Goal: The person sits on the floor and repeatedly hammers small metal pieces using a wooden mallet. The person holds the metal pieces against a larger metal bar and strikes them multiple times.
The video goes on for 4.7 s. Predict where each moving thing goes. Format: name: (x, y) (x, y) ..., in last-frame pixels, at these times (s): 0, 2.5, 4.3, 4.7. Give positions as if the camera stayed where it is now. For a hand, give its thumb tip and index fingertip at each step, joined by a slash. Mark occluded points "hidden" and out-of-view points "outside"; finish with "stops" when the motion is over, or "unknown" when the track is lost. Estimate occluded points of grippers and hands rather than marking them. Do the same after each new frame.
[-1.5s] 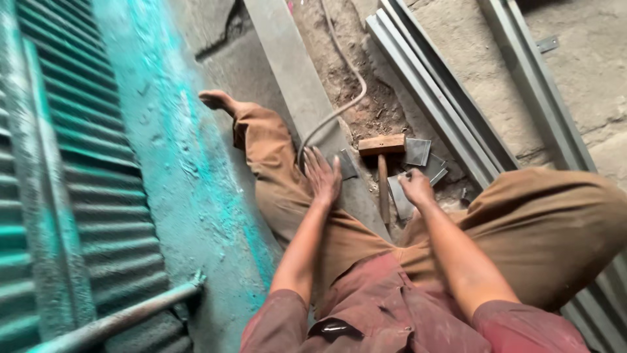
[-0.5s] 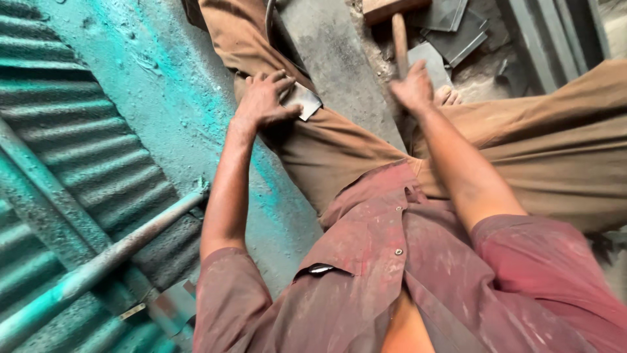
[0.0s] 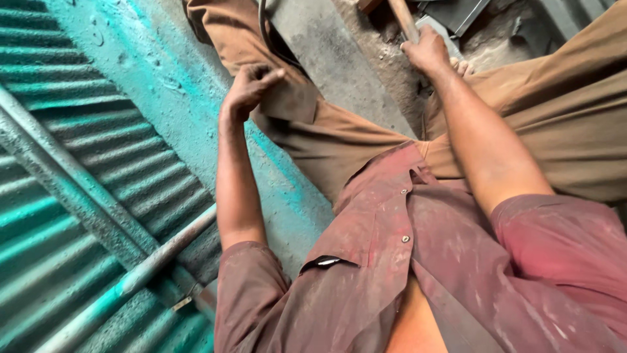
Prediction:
wooden mallet: (400, 12) (397, 26) (374, 49) hidden
small square metal plate: (291, 100) (327, 34) hidden hidden
left hand: (285, 76)/(281, 75) (329, 38)/(300, 12) (321, 43)/(315, 57) (321, 43)/(317, 57)
right hand: (402, 42)/(418, 33) (411, 50)/(414, 48) (378, 51)/(386, 41) (357, 29)/(368, 24)

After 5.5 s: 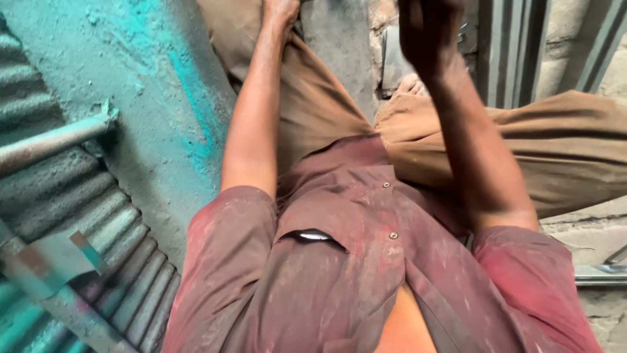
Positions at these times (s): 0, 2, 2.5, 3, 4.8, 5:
wooden mallet: hidden (449, 47) (404, 27) (368, 12) (523, 56) (442, 45)
right hand: outside (383, 22)/(388, 24) unknown

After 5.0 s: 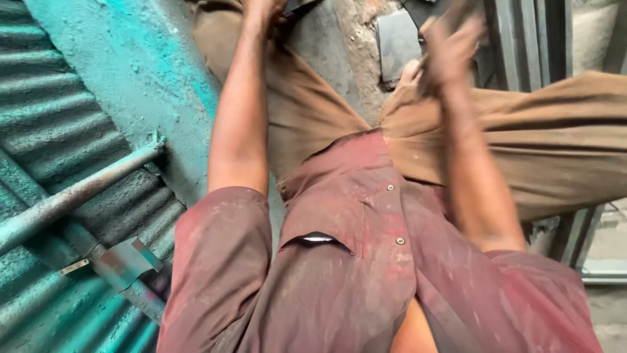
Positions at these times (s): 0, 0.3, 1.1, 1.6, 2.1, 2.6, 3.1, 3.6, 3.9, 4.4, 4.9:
wooden mallet: (457, 14) (460, 9) outside outside outside outside outside (361, 21) outside outside (373, 50)
small square metal plate: (299, 4) (295, 13) outside outside outside outside outside (298, 2) (300, 1) (313, 3) (319, 11)
left hand: outside outside/(275, 1) outside outside (280, 2)/outside outside outside outside outside outside (297, 2)/(294, 4)

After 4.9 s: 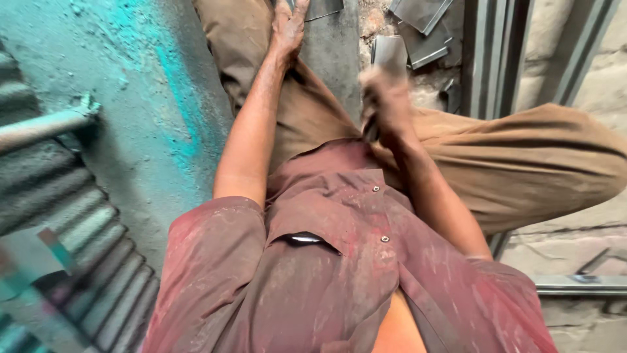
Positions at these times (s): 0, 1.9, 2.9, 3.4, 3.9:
wooden mallet: (390, 54) (450, 54) outside outside (415, 14)
small square metal plate: (322, 8) outside outside outside outside
left hand: outside (306, 5)/outside (311, 4)/outside outside outside
right hand: (369, 75)/(377, 79) (459, 18)/(450, 32) (391, 42)/(395, 42) (376, 43)/(377, 30) (351, 54)/(362, 43)

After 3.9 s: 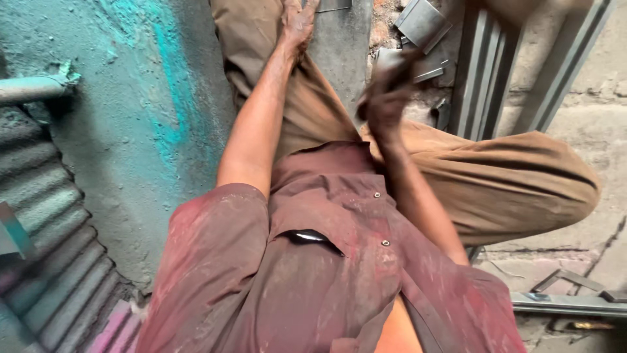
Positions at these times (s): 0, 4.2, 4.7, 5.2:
wooden mallet: (441, 34) (409, 35) (410, 20) (380, 29)
right hand: (374, 63)/(385, 54) (387, 56)/(395, 60) (396, 40)/(399, 53) (384, 84)/(389, 89)

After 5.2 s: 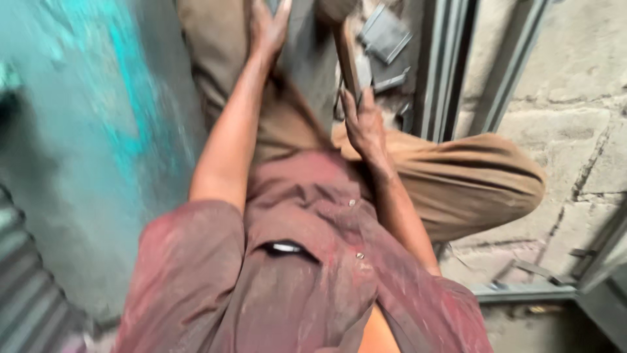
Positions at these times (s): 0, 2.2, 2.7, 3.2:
wooden mallet: (343, 39) (502, 84) (414, 68) (390, 39)
small square metal plate: (292, 10) hidden hidden (306, 11)
right hand: (349, 91)/(353, 97) (454, 87)/(450, 88) (370, 107)/(374, 109) (355, 89)/(359, 88)

